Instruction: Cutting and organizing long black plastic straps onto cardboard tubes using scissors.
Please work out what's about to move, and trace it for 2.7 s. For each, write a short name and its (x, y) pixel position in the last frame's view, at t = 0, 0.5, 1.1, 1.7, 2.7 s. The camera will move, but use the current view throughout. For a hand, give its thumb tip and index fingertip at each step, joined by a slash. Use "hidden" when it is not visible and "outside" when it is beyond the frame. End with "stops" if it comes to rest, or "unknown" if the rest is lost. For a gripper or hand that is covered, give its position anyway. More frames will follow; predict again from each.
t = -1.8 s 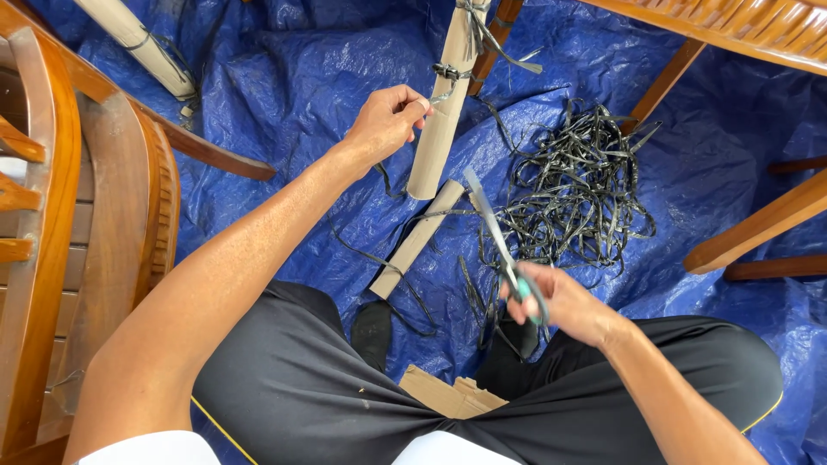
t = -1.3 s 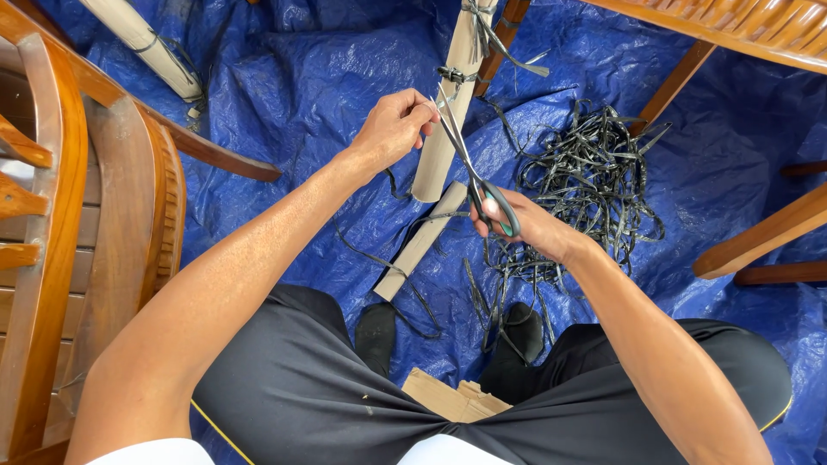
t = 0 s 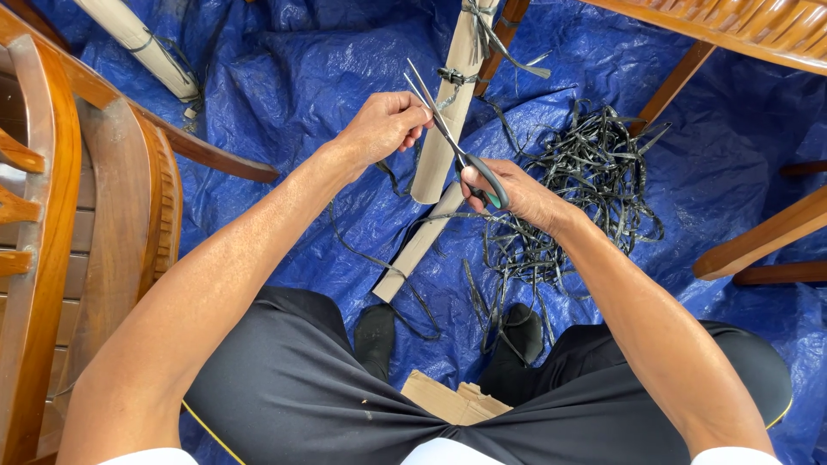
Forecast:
scissors with black and teal handles: (459, 152) (446, 222) (446, 285) stops
bunch of black plastic strap lengths: (447, 98) (450, 80) (459, 90) (465, 96) (472, 90)
left hand: (428, 111)/(430, 129) (420, 96)/(405, 98) (450, 97)/(444, 87) (454, 94)/(450, 89) (440, 101)/(442, 78)
right hand: (462, 170)/(467, 198) (445, 252)/(469, 246) (469, 200)/(472, 199) (470, 112)/(473, 109) (510, 98)/(519, 102)

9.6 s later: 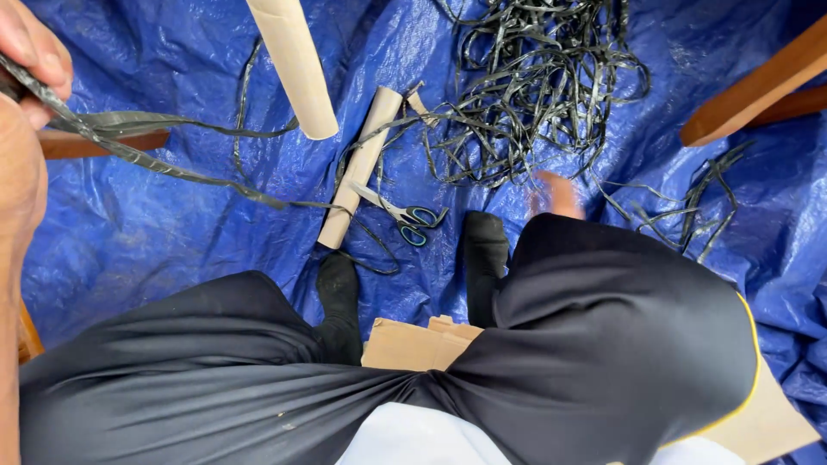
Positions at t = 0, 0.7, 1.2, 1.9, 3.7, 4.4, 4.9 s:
bunch of black plastic strap lengths: (90, 129) (127, 119) (152, 131) (98, 38) (181, 92) (112, 62) (259, 95)
left hand: (17, 75)/(37, 93) (46, 20)/(91, 92) (65, 22)/(143, 110) (87, 60)/(199, 95) (127, 55)/(134, 47) outside (281, 121)/(243, 94)
right hand: (537, 186)/(550, 165) (740, 49)/(679, 80) (533, 123)/(544, 84) (166, 148)/(150, 44) (238, 115)/(257, 175) (274, 86)/(310, 145) (266, 97)/(273, 99)

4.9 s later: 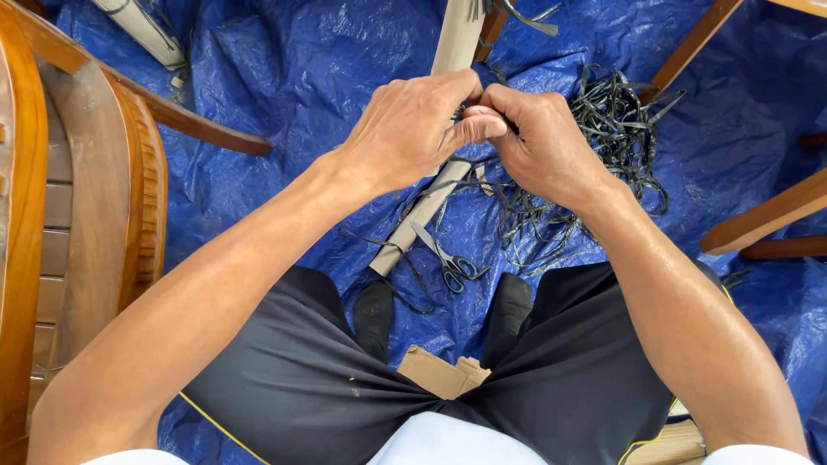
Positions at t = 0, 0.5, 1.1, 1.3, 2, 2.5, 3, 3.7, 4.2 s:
scissors with black and teal handles: (446, 257) (446, 257) (446, 257) (456, 252) (451, 259) (439, 265) (496, 242) (453, 159) (461, 179)
bunch of black plastic strap lengths: (476, 111) (450, 63) (441, 21) (448, 28) (443, 45) (431, 42) (431, 36) (443, 87) (451, 108)
left hand: (498, 129)/(464, 108) (437, 70)/(435, 64) (419, 36)/(424, 23) (420, 32)/(424, 23) (423, 47)/(426, 41) (417, 44)/(418, 39) (406, 36)/(410, 40) (435, 81)/(443, 95) (439, 102)/(438, 129)
right hand: (477, 114)/(473, 118) (481, 186)/(487, 181) (453, 287)/(456, 281) (465, 288)/(473, 270) (467, 282)/(475, 266) (445, 283)/(452, 282) (489, 280)/(488, 280) (447, 213)/(432, 218) (461, 251)/(438, 248)

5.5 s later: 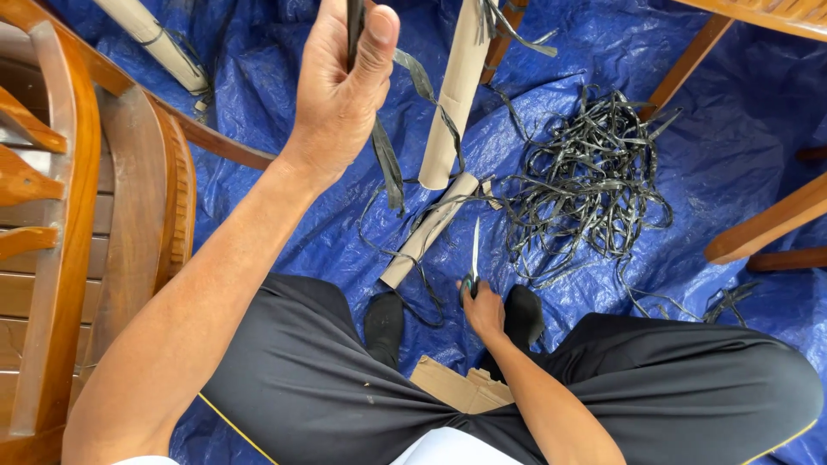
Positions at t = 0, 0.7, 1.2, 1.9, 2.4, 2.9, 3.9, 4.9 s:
scissors with black and teal handles: (474, 269) (457, 290) stops
bunch of black plastic strap lengths: (380, 136) (410, 49) (418, 59) (427, 60) (411, 54) (450, 76) (434, 89) (415, 142)
left hand: (378, 26)/(393, 27) (431, 54)/(471, 58) (438, 69)/(472, 50) (443, 71)/(474, 104) (439, 54)/(446, 67) (449, 71)/(438, 15) (434, 64)/(437, 61) unknown
right hand: (459, 282)/(474, 291) (426, 102)/(450, 70) (432, 89)/(447, 79) (457, 83)/(467, 68) (434, 92)/(425, 60) (467, 91)/(455, 114) (445, 104)/(420, 119) (450, 146)/(456, 174)

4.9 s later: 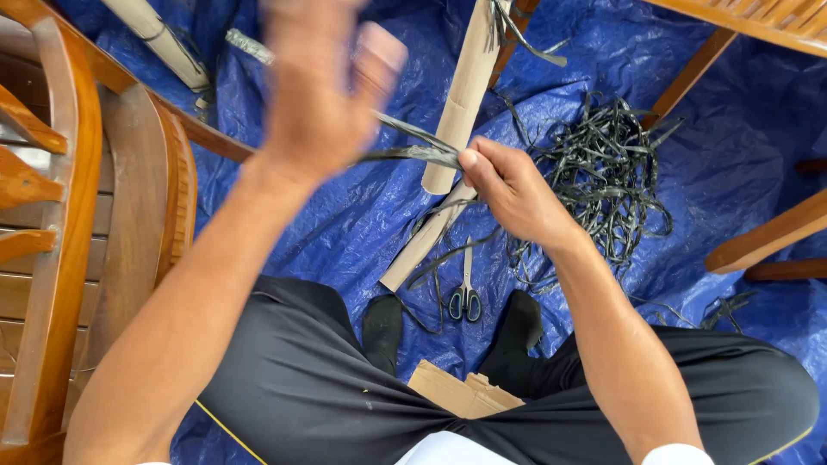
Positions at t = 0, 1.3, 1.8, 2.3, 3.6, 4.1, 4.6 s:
scissors with black and teal handles: (467, 287) (467, 287) (471, 291) (495, 278) (478, 229) (507, 245) (478, 279)
bunch of black plastic strap lengths: (433, 149) (438, 89) (435, 86) (349, 161) (400, 207) (391, 210) (326, 134)
right hand: (468, 154)/(471, 182) (467, 314)/(484, 303) (458, 311)/(476, 309) (454, 285)/(452, 275) (488, 304)/(444, 292) (490, 297)/(468, 295) (471, 285)/(485, 290)

